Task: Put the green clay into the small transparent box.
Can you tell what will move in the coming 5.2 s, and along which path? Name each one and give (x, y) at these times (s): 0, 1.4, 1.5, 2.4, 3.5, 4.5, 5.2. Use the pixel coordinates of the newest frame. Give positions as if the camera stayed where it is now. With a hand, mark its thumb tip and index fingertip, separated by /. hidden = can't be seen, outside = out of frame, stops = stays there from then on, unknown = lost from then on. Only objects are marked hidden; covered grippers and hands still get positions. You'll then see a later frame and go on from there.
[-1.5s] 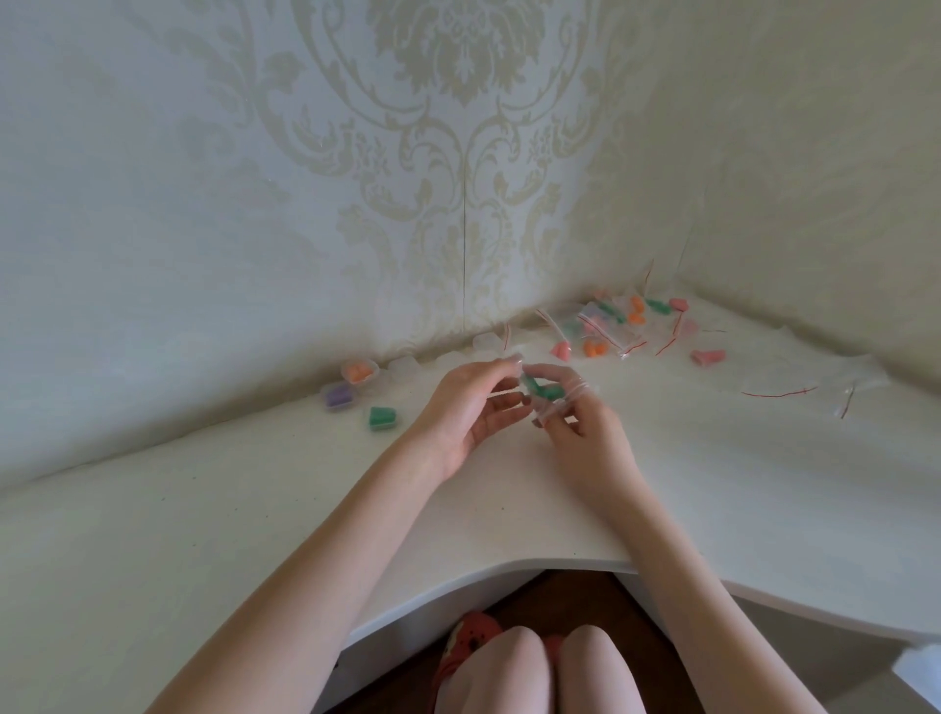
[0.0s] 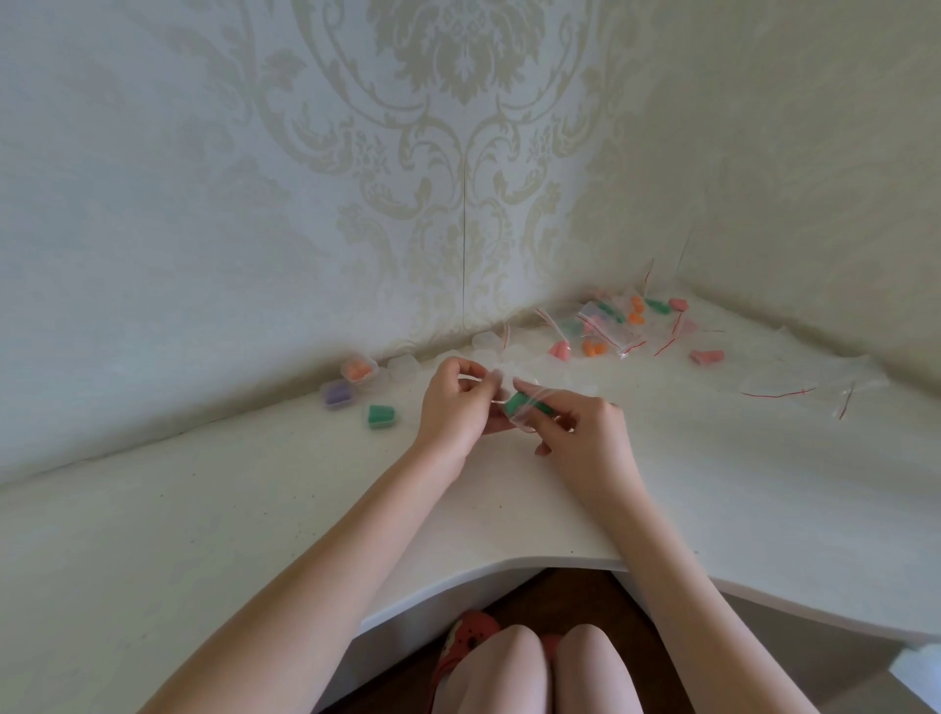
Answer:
clear zip bag with red strip: (519, 403) (486, 359) (487, 355) (590, 391) (774, 343) stops
green clay piece: (516, 403) (492, 417) (488, 437) hidden (488, 400) hidden hidden
green clay piece: (541, 408) (503, 408) (496, 408) hidden (496, 392) hidden hidden
left hand: (495, 371)/(488, 375) (512, 384)/(537, 378) (511, 384)/(531, 383) (562, 509)/(505, 470) (492, 352)/(514, 368) (487, 401)/(480, 367) (513, 399)/(515, 356)
right hand: (523, 412)/(510, 391) (508, 416)/(498, 364) (509, 411)/(505, 361) (599, 383)/(587, 370) (538, 374)/(525, 356) (574, 400)/(550, 394) (508, 365)/(514, 401)

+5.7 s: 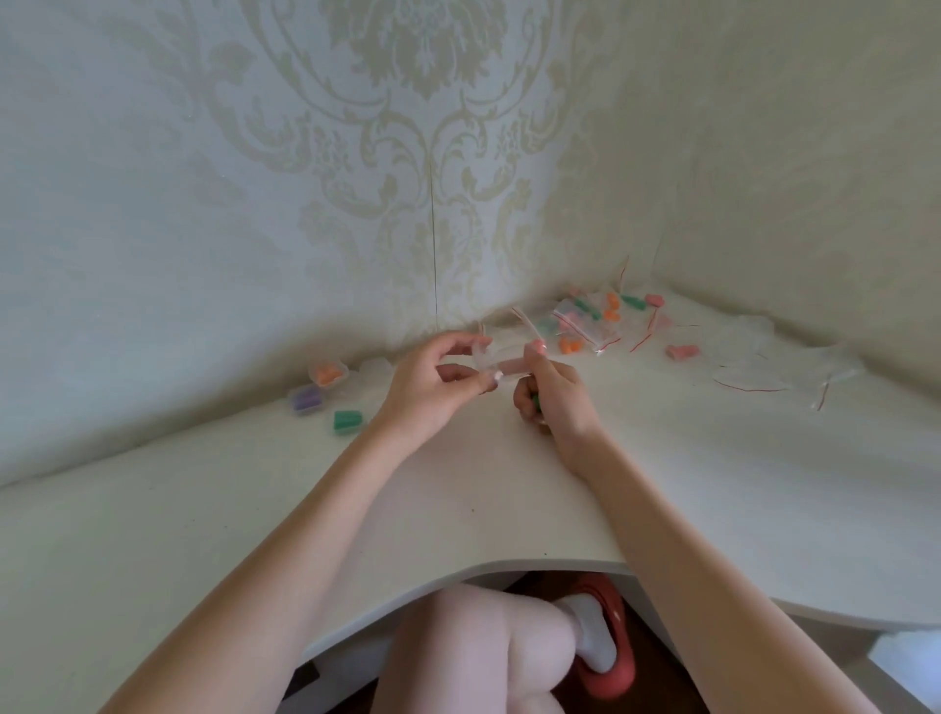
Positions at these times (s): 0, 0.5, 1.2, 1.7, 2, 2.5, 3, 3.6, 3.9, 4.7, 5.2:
green clay piece: hidden hidden (502, 359) (492, 388) (491, 397) (483, 394) (483, 393) (482, 391) (475, 391) (478, 391) (479, 383)
green clay piece: (535, 402) (531, 377) (527, 377) (525, 377) (525, 385) hidden hidden hidden (484, 377) (482, 382) (489, 387)
small transparent box: (487, 364) (471, 373) (478, 384) (483, 389) (491, 395) (483, 393) (482, 391) (478, 391) (475, 389) (481, 388) (485, 381)
left hand: (497, 374)/(488, 348) (482, 389)/(486, 362) (490, 361)/(476, 371) (476, 350)/(508, 378) (495, 382)/(515, 382) (484, 385)/(498, 388) (487, 389)/(497, 383) (488, 377)/(495, 379) (480, 385)/(492, 380) (478, 382)/(500, 379) (463, 369)/(490, 375)
right hand: (528, 342)/(494, 373) (540, 369)/(523, 358) (498, 368)/(510, 351) (504, 380)/(489, 370) (500, 384)/(487, 371) (494, 378)/(506, 377) (494, 380)/(499, 380) (493, 380)/(490, 373) (491, 387)/(477, 363) (496, 379)/(485, 373) (512, 355)/(483, 363)

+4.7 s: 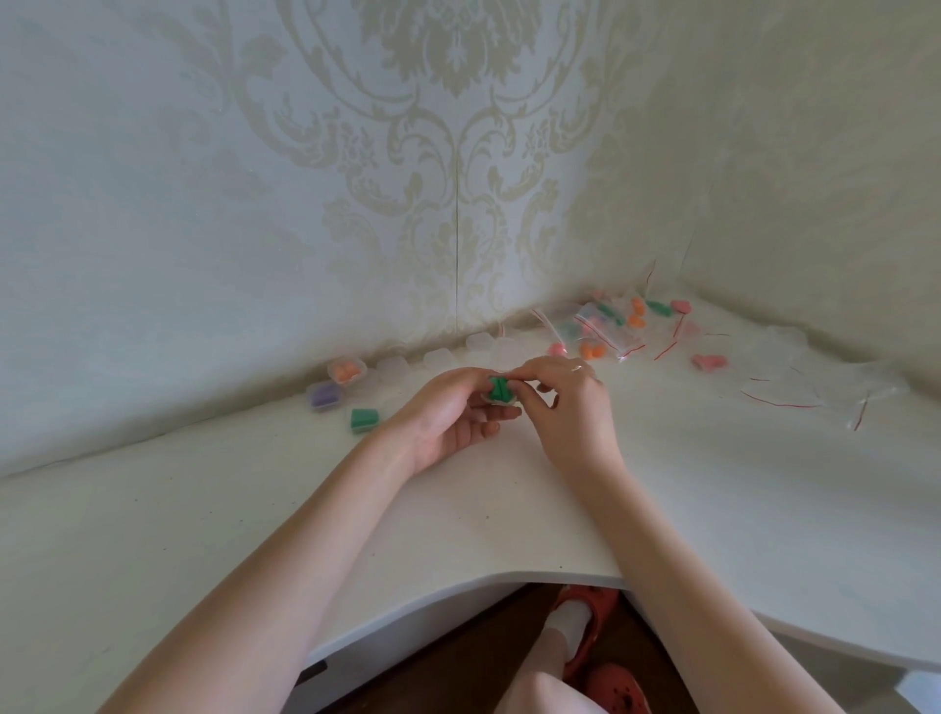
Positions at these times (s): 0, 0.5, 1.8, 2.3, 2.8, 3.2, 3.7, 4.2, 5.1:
green clay piece: (497, 395) (498, 386) hidden (298, 393) stops
green clay piece: (501, 386) (508, 391) hidden (306, 398) stops
small transparent box: (500, 392) (504, 385) hidden (303, 395) stops
clear zip bag with red strip: (607, 325) (607, 325) (607, 325) (607, 325) (607, 325) (607, 325) (607, 325) (618, 315) (499, 345)
small box with purple clay: (324, 396) (324, 396) hidden (306, 426) (301, 425) (297, 424) stops
left hand: (497, 385)/(520, 383) (481, 371)/(510, 379) (367, 324)/(355, 327) (309, 372)/(308, 377) (357, 394)/(342, 371) (347, 394)/(346, 377) (442, 355)/(452, 351) (499, 363)/(509, 365) (510, 349)/(501, 363)
right hand: (515, 383)/(504, 376) (533, 359)/(503, 366) (581, 387)/(567, 365) (561, 390)/(537, 374) (555, 388)/(530, 379) (559, 393)/(535, 382) (646, 339)/(648, 303) (641, 335)/(637, 340) (517, 360)/(507, 346)

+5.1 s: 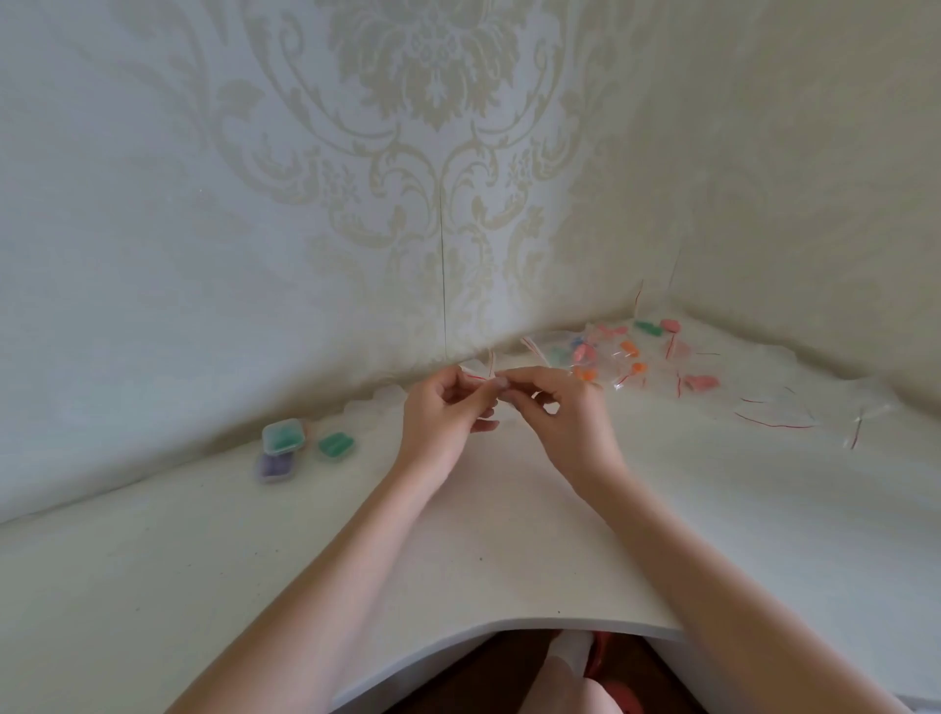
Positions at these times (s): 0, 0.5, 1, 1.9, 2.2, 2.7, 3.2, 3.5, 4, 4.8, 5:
clear zip bag with red strip: (488, 377) (493, 384) (505, 394) (524, 380) (523, 380) (519, 385) (512, 372) (544, 355) (492, 350) (783, 352) (770, 347)
green clay piece: hidden hidden hidden (498, 367) (494, 368) (515, 374) (530, 366) (563, 347) (467, 422) hidden hidden
green clay piece: hidden hidden hidden (515, 377) (508, 379) (513, 388) (523, 377) (549, 356) (457, 428) hidden hidden
left hand: (499, 379)/(491, 393) (496, 387)/(508, 399) (500, 387)/(493, 409) (499, 372)/(487, 378) (482, 375)/(482, 373) (477, 378)/(480, 381) (461, 374)/(466, 376) (452, 375)/(467, 373) (468, 382)/(484, 379) (525, 422)/(502, 394) (528, 432)/(503, 403)
right hand: (507, 390)/(496, 376) (510, 401)/(517, 406) (515, 396)/(529, 413) (525, 382)/(508, 383) (510, 383)/(506, 343) (515, 390)/(508, 373) (526, 378)/(526, 383) (558, 354)/(552, 359) (500, 389)/(476, 348) (717, 385)/(749, 337) (699, 363)/(690, 330)

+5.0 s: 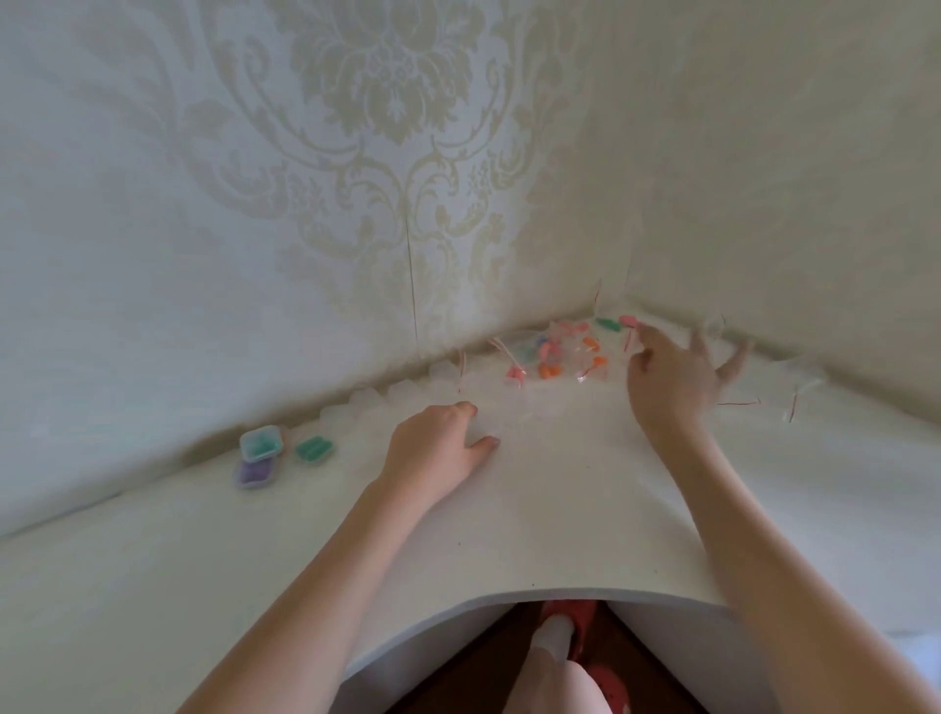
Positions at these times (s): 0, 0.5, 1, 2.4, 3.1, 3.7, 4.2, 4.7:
small transparent box: hidden (483, 395) (484, 395) (487, 401) (483, 403) (490, 419) (482, 408) (449, 388)
left hand: (499, 424)/(475, 399) (479, 405)/(479, 362) (497, 401)/(484, 359) (498, 414)/(493, 374) (496, 413)/(487, 384) (500, 434)/(498, 408) (511, 417)/(501, 410) (426, 342)/(468, 379)
right hand: (652, 353)/(643, 323) (467, 409)/(471, 376) (477, 397)/(477, 383) (493, 394)/(493, 391) (489, 400)/(487, 380) (481, 424)/(484, 402) (489, 396)/(488, 393) (465, 415)/(482, 408)

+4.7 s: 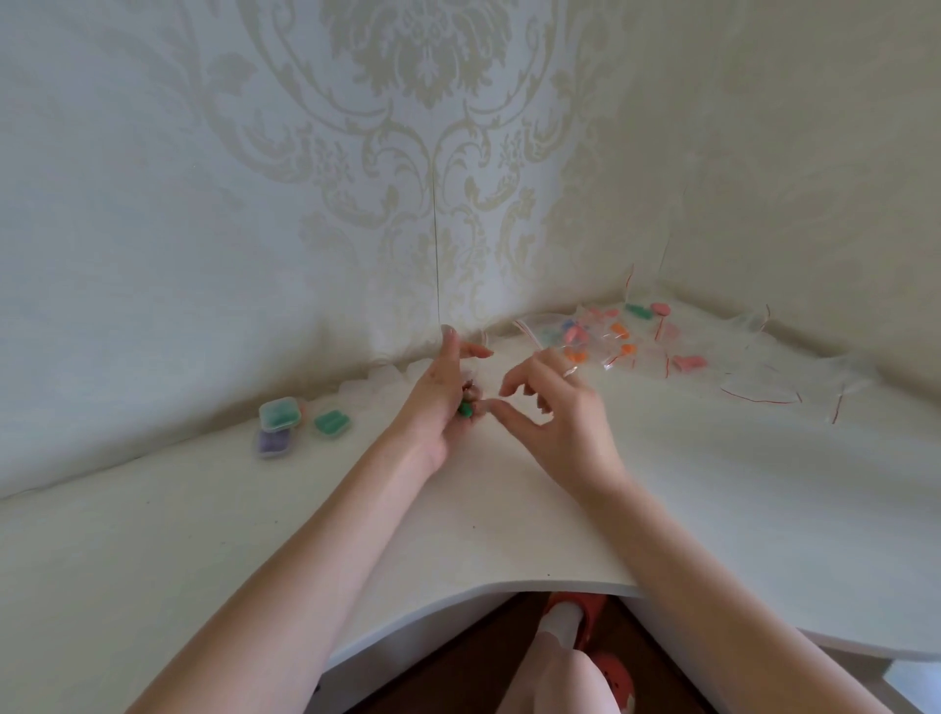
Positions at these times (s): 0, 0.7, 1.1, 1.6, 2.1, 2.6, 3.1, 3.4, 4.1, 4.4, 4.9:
green clay piece: (466, 408) (498, 388) (491, 384) (486, 371) (499, 367) (495, 379) (509, 385) stops
green clay piece: hidden hidden hidden (457, 383) (487, 388) (527, 361) (510, 367) (513, 361) (512, 391) (519, 387) (514, 383)
small transparent box: (470, 368) (468, 367) (475, 373) (468, 359) (493, 364) (478, 367) (489, 364) (487, 372) (505, 379) stops
left hand: (449, 320)/(490, 360) (442, 322)/(473, 356) (460, 327)/(488, 361) (497, 358)/(474, 342) (502, 365)/(512, 365) (496, 371)/(481, 353) (508, 376)/(500, 349) (518, 379)/(496, 351) (501, 371)/(486, 358) (504, 374)/(494, 360) (502, 377)/(494, 364)
right hand: (486, 397)/(504, 390) (506, 399)/(511, 389) (505, 394)/(492, 380) (525, 369)/(506, 355) (475, 399)/(504, 385) (532, 369)/(536, 350) (514, 374)/(512, 367) (529, 364)/(521, 355) (515, 379)/(510, 377) (529, 365)/(538, 346) (507, 384)/(520, 333)

